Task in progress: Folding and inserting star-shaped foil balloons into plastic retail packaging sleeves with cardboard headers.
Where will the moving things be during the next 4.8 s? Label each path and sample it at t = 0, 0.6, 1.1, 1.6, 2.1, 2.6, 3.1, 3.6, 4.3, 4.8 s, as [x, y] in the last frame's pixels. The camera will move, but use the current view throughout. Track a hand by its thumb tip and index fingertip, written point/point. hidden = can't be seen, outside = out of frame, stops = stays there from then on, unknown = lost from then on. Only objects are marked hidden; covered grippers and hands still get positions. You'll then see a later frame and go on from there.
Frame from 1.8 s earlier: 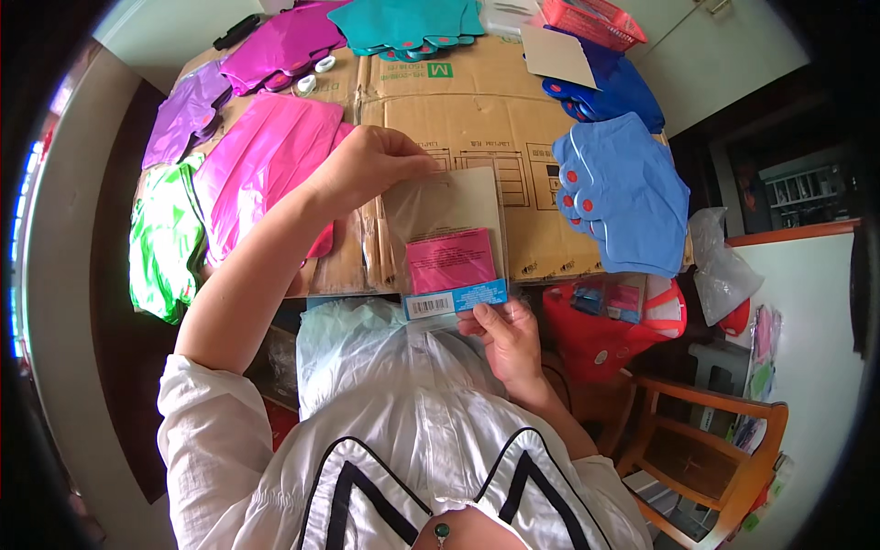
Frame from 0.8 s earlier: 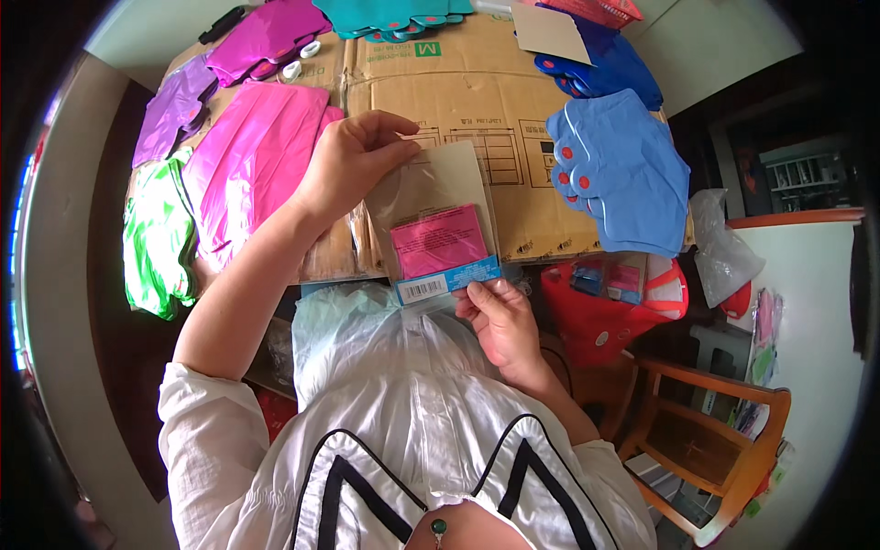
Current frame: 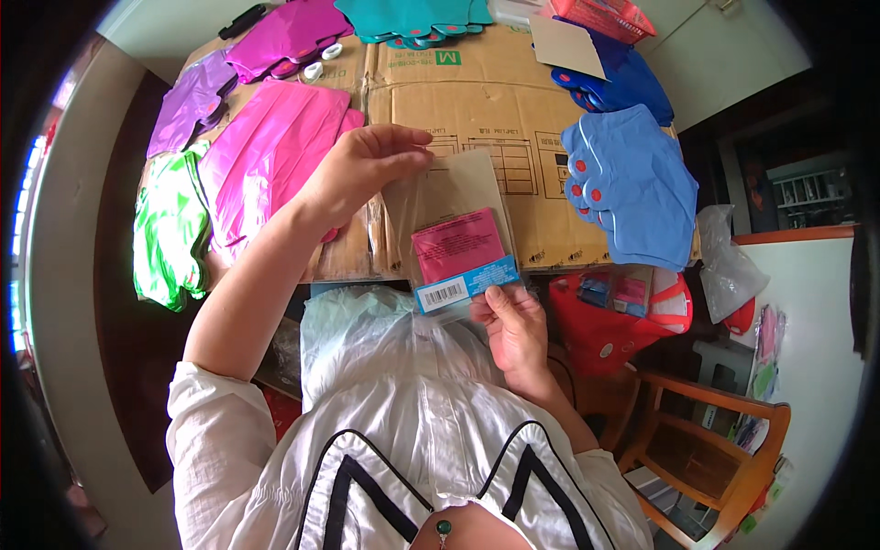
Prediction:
clear retail sleeve with cardboard backing and folded pink balloon: [454, 232] [455, 234] [453, 234] [441, 239] [445, 239] [436, 243] stops
left hand: [421, 158]/[427, 141] [412, 168]/[419, 150] [417, 150]/[423, 143] [428, 172]/[430, 141] [440, 231]/[451, 222] [442, 231]/[438, 175] [425, 221]/[415, 166] [418, 172]/[414, 178] [413, 169]/[415, 181] [427, 165]/[418, 177]

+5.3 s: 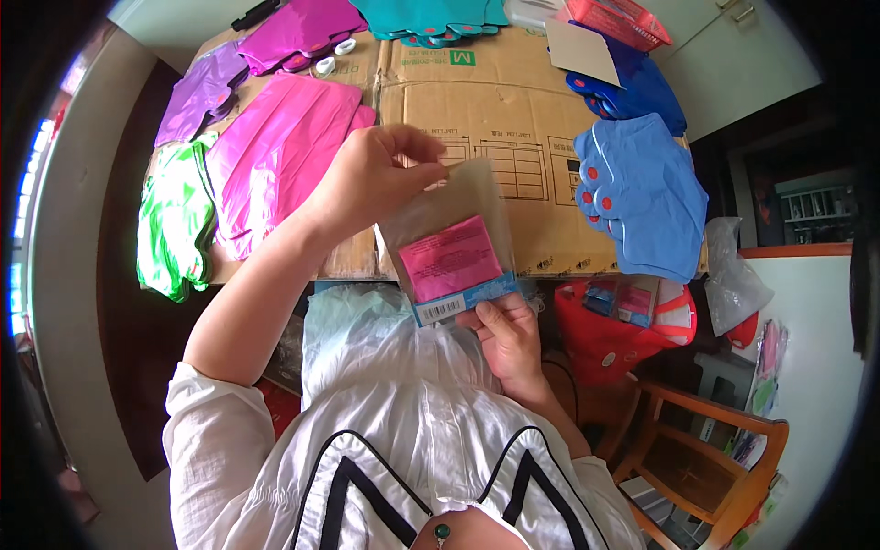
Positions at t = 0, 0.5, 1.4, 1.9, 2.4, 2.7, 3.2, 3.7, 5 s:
clear retail sleeve with cardboard backing and folded pink balloon: [448, 246] [439, 249] [427, 258] [428, 261] [473, 254] [449, 216] [431, 268] [418, 241] [398, 217]
left hand: [439, 171]/[434, 156] [428, 223]/[438, 169] [435, 241]/[426, 194] [432, 240]/[425, 202] [489, 259]/[511, 129] [396, 312]/[485, 160] [400, 437]/[538, 223] [369, 451]/[543, 183] [359, 226]/[407, 209]
right hand: [484, 304]/[479, 292] [479, 304]/[476, 288] [472, 316]/[466, 297] [481, 310]/[471, 302] [514, 306]/[511, 294] [493, 282]/[487, 268] [477, 293]/[469, 267] [472, 282]/[452, 270] [470, 305]/[478, 292]

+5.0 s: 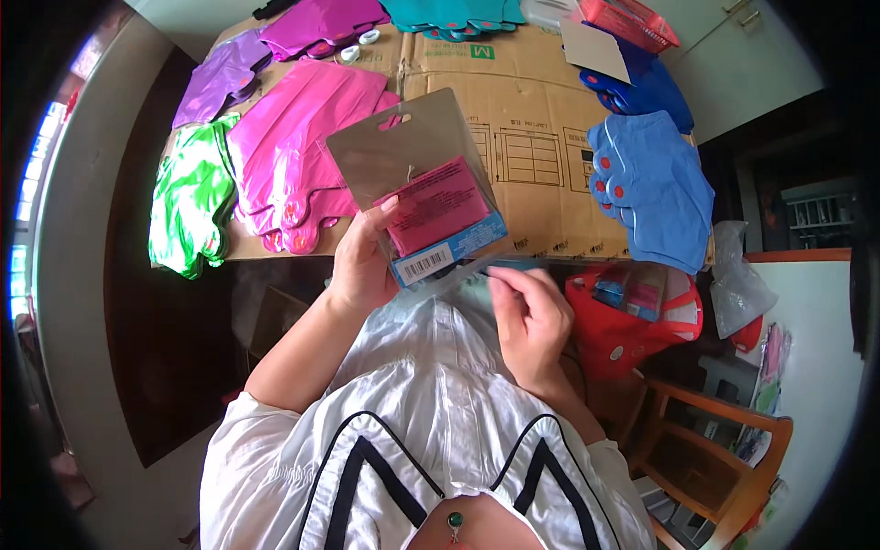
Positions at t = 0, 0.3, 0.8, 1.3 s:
clear retail sleeve with cardboard backing and folded pink balloon: [424, 194] [442, 204] [452, 214] [458, 217]
left hand: [386, 200]/[432, 187] [409, 207]/[450, 192] [408, 160]/[442, 155] [401, 143]/[441, 148]
right hand: [490, 284]/[499, 271] [475, 265]/[475, 277] [479, 275]/[474, 282] [478, 271]/[483, 284]

